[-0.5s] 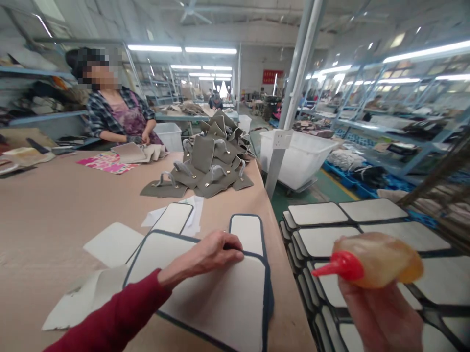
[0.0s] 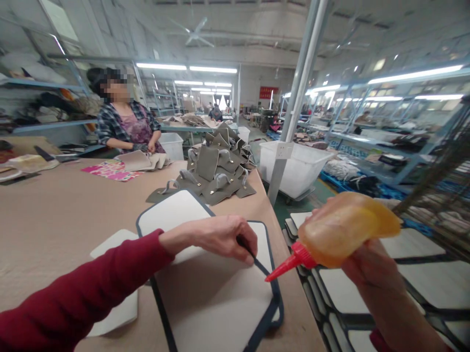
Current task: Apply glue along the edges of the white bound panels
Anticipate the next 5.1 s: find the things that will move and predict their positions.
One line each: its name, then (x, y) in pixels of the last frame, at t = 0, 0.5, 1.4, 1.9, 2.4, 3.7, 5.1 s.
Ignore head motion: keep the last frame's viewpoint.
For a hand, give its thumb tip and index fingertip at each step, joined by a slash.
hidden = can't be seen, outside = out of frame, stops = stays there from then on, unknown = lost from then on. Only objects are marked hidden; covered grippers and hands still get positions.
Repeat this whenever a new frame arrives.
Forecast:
amber glue bottle with red nozzle: (342, 231) (304, 223) (321, 237) (335, 239) (327, 239) hidden (299, 230)
white panel with dark bound edge: (209, 284) (170, 287) (167, 310) (164, 303) (165, 290) (169, 266) (187, 257)
left hand: (251, 268)/(253, 267) (220, 274)/(224, 275) (223, 283)/(228, 285) (220, 263)/(224, 262) (218, 246)/(217, 246) (209, 221)/(206, 226) (198, 205)/(195, 210)
right hand: (348, 238)/(335, 204) (304, 228)/(300, 195) (324, 245)/(315, 205) (329, 250)/(336, 229) (322, 249)/(330, 225) unknown

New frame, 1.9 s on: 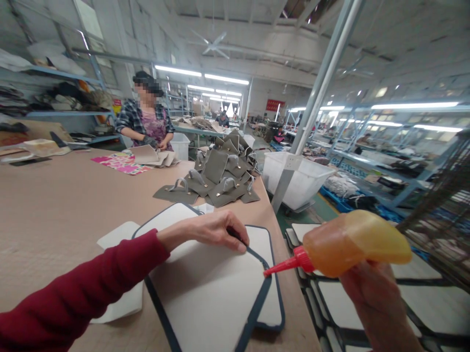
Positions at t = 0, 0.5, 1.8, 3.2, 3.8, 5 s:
amber glue bottle with red nozzle: (351, 243) (343, 243) hidden (316, 234) (326, 210) (317, 210)
white panel with dark bound edge: (202, 284) (199, 274) (194, 256) (206, 250) (215, 257) (224, 255)
left hand: (246, 255)/(247, 256) (242, 241)/(239, 242) (229, 219)/(224, 224) (218, 204)/(212, 208) (213, 209)/(206, 217) (221, 215)/(225, 217)

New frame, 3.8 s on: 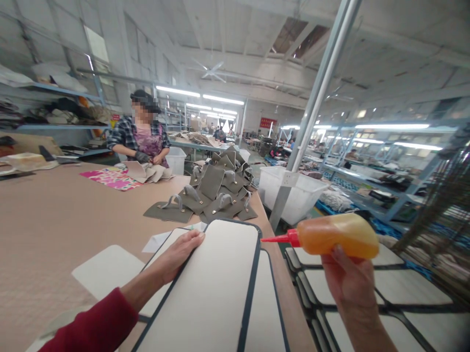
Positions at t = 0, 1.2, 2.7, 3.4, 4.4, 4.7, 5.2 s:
amber glue bottle with red nozzle: (334, 237) (323, 235) (305, 250) (302, 265) (305, 282) (305, 284) (308, 292)
white panel with dark bound edge: (211, 296) (222, 292) (208, 305) (202, 314) (205, 307) (206, 303) (205, 294)
left hand: (210, 235)/(203, 243) (219, 240)/(223, 241) (211, 248)/(211, 237) (211, 244)/(216, 234) (209, 235)/(209, 227) (208, 233)/(209, 226) (204, 232)/(206, 227)
right hand: (333, 241)/(341, 230) (321, 240)/(331, 230) (305, 256)/(314, 242) (301, 274)/(308, 256) (302, 291)/(308, 270) (302, 295)/(304, 274) (302, 302)/(302, 279)

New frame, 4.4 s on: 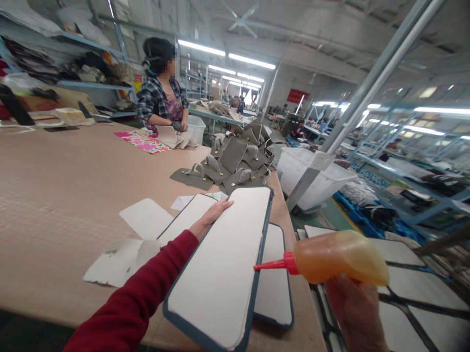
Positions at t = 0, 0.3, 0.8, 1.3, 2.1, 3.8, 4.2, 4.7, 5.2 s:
amber glue bottle with red nozzle: (336, 258) (337, 260) (338, 267) (341, 272) (345, 276) (328, 280) (341, 290) (362, 306) (391, 256)
white panel with dark bound edge: (226, 259) (227, 256) (226, 249) (224, 245) (224, 230) (287, 235) (280, 239) (244, 235) (238, 242)
left hand: (234, 202)/(232, 196) (232, 200)/(233, 195) (229, 199)/(230, 195) (226, 197)/(228, 196) (214, 195)/(215, 195) (245, 251)/(248, 250) (280, 227)/(284, 202) (256, 219)/(263, 216) unknown
right hand: (334, 265)/(340, 248) (333, 268)/(335, 251) (332, 274)/(333, 255) (333, 279)/(332, 256) (339, 279)/(349, 267) (339, 288)/(327, 278) unknown

